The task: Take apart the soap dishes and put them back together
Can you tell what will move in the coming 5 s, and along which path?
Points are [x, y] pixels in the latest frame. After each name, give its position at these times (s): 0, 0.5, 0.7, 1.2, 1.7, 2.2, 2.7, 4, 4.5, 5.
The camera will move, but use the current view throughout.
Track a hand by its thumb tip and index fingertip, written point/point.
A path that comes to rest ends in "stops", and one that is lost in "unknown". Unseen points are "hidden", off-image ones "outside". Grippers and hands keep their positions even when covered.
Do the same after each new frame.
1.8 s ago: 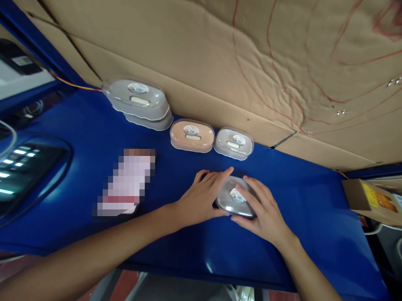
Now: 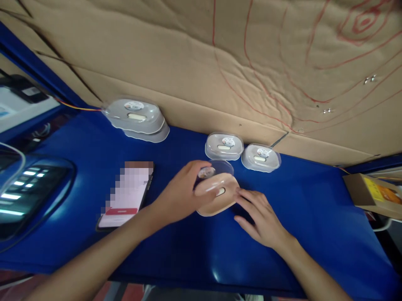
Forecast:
clear soap dish lid: [212, 173] [199, 163] [186, 147] stops
peach slotted soap dish shell: [217, 194] [218, 200] [223, 196] [221, 192] [209, 175] [200, 166] [204, 170] [255, 176] [235, 198] [236, 193]
cream soap dish base: [220, 192] [217, 199] [221, 197] [214, 212] [218, 202] [214, 206] [208, 206] [219, 222] [236, 223] [227, 206]
left hand: [216, 190]/[212, 166] [212, 187]/[213, 164] [220, 220]/[233, 193] [225, 196]/[222, 181] [209, 187]/[211, 176] [201, 172]/[202, 157] [208, 176]/[204, 157] [205, 249]/[227, 196] [230, 223]/[217, 165] [224, 199]/[222, 168]
right hand: [237, 215]/[233, 199] [237, 218]/[224, 214] [238, 216]/[227, 211] [241, 215]/[232, 210] [233, 217]/[225, 207] [231, 221]/[220, 217] [228, 231]/[215, 227] [258, 186]/[267, 178] [241, 225]/[248, 197] [240, 231]/[246, 199]

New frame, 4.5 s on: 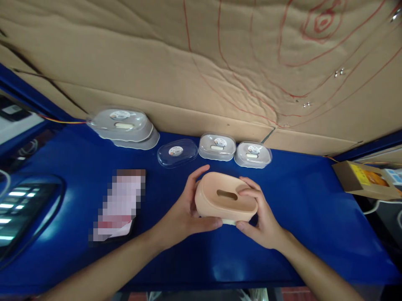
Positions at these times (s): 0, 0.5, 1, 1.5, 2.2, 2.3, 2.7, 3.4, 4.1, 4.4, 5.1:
clear soap dish lid: [177, 152] [177, 152] [177, 152] [187, 165] [225, 191] [226, 190] [225, 195] [223, 199] [225, 201] [220, 191] [175, 152]
peach slotted soap dish shell: [226, 196] [226, 191] [228, 189] [215, 225] [230, 201] [230, 201] [229, 204] [229, 209] [236, 209] [223, 206] [175, 158]
cream soap dish base: [227, 221] [219, 205] hidden hidden [236, 208] [235, 210] [232, 215] [234, 224] [242, 219] hidden hidden
left hand: [221, 221]/[207, 167] [213, 199]/[212, 168] [200, 174]/[198, 157] [191, 178]/[186, 164] [226, 233]/[229, 186] [228, 232]/[228, 186] [219, 242]/[227, 186] [223, 207]/[235, 190] [234, 242]/[230, 197] [203, 211]/[228, 194] [195, 167]/[198, 149]
right hand: [235, 222]/[239, 194] [234, 228]/[238, 196] [238, 208]/[237, 190] [236, 221]/[228, 203] [245, 198]/[247, 176] [246, 198]/[246, 176] [248, 206]/[250, 176] [256, 196]/[243, 183] [265, 197]/[252, 183] [238, 212]/[235, 193] [233, 206]/[228, 189]

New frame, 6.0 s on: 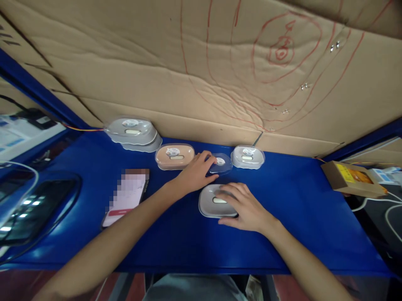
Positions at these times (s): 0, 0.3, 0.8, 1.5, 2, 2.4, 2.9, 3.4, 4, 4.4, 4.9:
clear soap dish lid: [219, 162] [210, 155] [210, 155] [210, 155] [210, 155] [210, 155] [210, 155] [210, 155] [221, 178] [230, 167] [207, 188]
gray slotted soap dish shell: [217, 201] [219, 195] [225, 181] [203, 171] [203, 171] [207, 181] [207, 183] [198, 181] [188, 171] [191, 174] [202, 186]
cream soap dish base: [219, 200] [219, 193] [222, 214] [214, 209] [218, 202] [178, 160] [189, 190] [200, 182] [188, 170] [192, 174] [204, 188]
left hand: [218, 174]/[218, 164] [215, 215]/[216, 176] [203, 221]/[214, 197] [212, 227]/[210, 227] [201, 196]/[208, 176] [165, 152]/[176, 144] [188, 167]/[207, 175] [193, 173]/[201, 173] [175, 160]/[185, 157] [179, 162]/[189, 160] [197, 177]/[205, 177]
right hand: [218, 222]/[216, 197] [222, 213]/[216, 197] [231, 196]/[227, 185] [222, 236]/[215, 201] [220, 233]/[217, 209] [221, 205]/[215, 189] [228, 204]/[221, 194] [227, 180]/[222, 163] [219, 192]/[221, 179] [237, 176]/[238, 166] [207, 210]/[210, 190]

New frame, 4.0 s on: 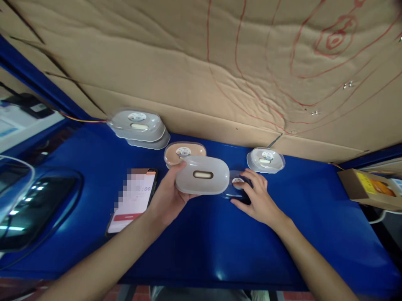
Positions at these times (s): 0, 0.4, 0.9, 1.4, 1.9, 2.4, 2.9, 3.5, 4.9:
clear soap dish lid: [266, 157] [266, 157] [266, 157] [266, 157] [266, 157] [271, 156] [253, 210] [264, 170] [270, 167]
gray slotted soap dish shell: [266, 162] [266, 162] [266, 162] [266, 162] [266, 162] [271, 162] [251, 214] [231, 213] [259, 194]
cream soap dish base: hidden hidden hidden hidden hidden hidden hidden [231, 210] [224, 228]
clear soap dish lid: [237, 184] [249, 174] [226, 200] [229, 204] [229, 190] [229, 159] stops
gray slotted soap dish shell: [202, 176] [206, 180] [220, 197] [224, 199] [226, 192] [228, 164] stops
cream soap dish base: [202, 175] [206, 178] [221, 196] [225, 198] [225, 190] hidden hidden hidden hidden
left hand: [189, 163]/[198, 159] [192, 165]/[203, 163] [214, 185]/[220, 182] [222, 204]/[223, 186] [215, 183]/[219, 180] [222, 205]/[224, 190] [227, 200]/[227, 194] [214, 186]/[238, 200] [214, 195]/[220, 177]
right hand: [233, 198]/[234, 184] [255, 183]/[255, 172] [222, 219]/[227, 198] [222, 223]/[230, 195] [229, 209]/[231, 187] [241, 166]/[249, 146] [252, 233]/[251, 199] [264, 181]/[263, 167] [231, 235]/[224, 213]

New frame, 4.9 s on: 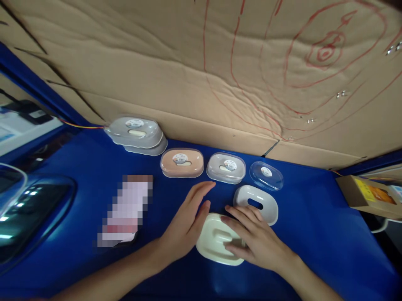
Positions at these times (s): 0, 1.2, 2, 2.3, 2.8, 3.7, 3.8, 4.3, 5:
clear soap dish lid: [266, 175] [266, 175] [265, 182] [243, 205] [228, 215] [229, 215] [230, 216] [231, 219] [278, 173]
gray slotted soap dish shell: [256, 203] [234, 217] [228, 220] [226, 216] [225, 216] [227, 218] [228, 219] [229, 221] [274, 177]
cream soap dish base: [220, 239] [213, 217] [229, 217] [227, 213] hidden hidden hidden hidden hidden
left hand: [210, 204]/[217, 185] [222, 231]/[217, 192] [215, 204]/[224, 197] [212, 195]/[224, 198] [218, 206]/[223, 197] [218, 201]/[224, 197] [219, 202]/[224, 197] [219, 203]/[225, 200] [211, 201]/[213, 178]
right hand: [228, 247]/[221, 222] [232, 248]/[228, 212] [262, 191]/[272, 176] [243, 227]/[246, 197] [230, 244]/[235, 212] [230, 239]/[229, 210] [230, 240]/[230, 209] [231, 242]/[229, 212] [267, 187]/[287, 168]

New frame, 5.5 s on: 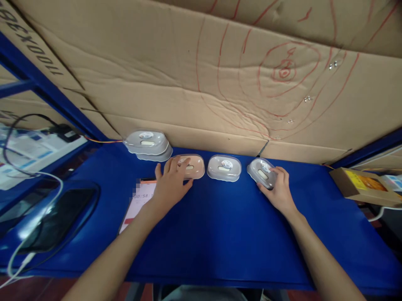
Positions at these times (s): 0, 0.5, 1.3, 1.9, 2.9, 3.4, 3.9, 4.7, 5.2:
clear soap dish lid: [187, 164] [197, 185] [193, 175] [186, 167] stops
peach slotted soap dish shell: [188, 169] [198, 193] [214, 211] [221, 208] [205, 191] [204, 190] [195, 185] [188, 184] [188, 184]
cream soap dish base: hidden hidden [213, 209] [216, 204] [203, 222] stops
clear soap dish lid: [224, 165] [224, 165] [224, 165] [224, 165] [224, 165] [225, 164] [233, 175] [229, 176] [224, 168]
gray slotted soap dish shell: [224, 170] [224, 170] [224, 170] [224, 170] [224, 170] [224, 169] [231, 180] [218, 195] [225, 214]
cream soap dish base: hidden hidden hidden hidden hidden hidden [232, 179] [218, 193] [225, 212]
left hand: [189, 177]/[189, 161] [202, 194]/[196, 177] [196, 185]/[190, 168] [223, 235]/[226, 194] [206, 205]/[208, 189] [212, 221]/[219, 196] [200, 204]/[207, 194] [219, 204]/[208, 173] [224, 226]/[220, 190]
right hand: [258, 183]/[269, 169] [252, 187]/[261, 169] [223, 239]/[223, 219] [224, 228]/[226, 194] [218, 241]/[210, 233] [231, 183]/[229, 166] [234, 190]/[236, 176] [242, 192]/[240, 183] [228, 179]/[227, 171]

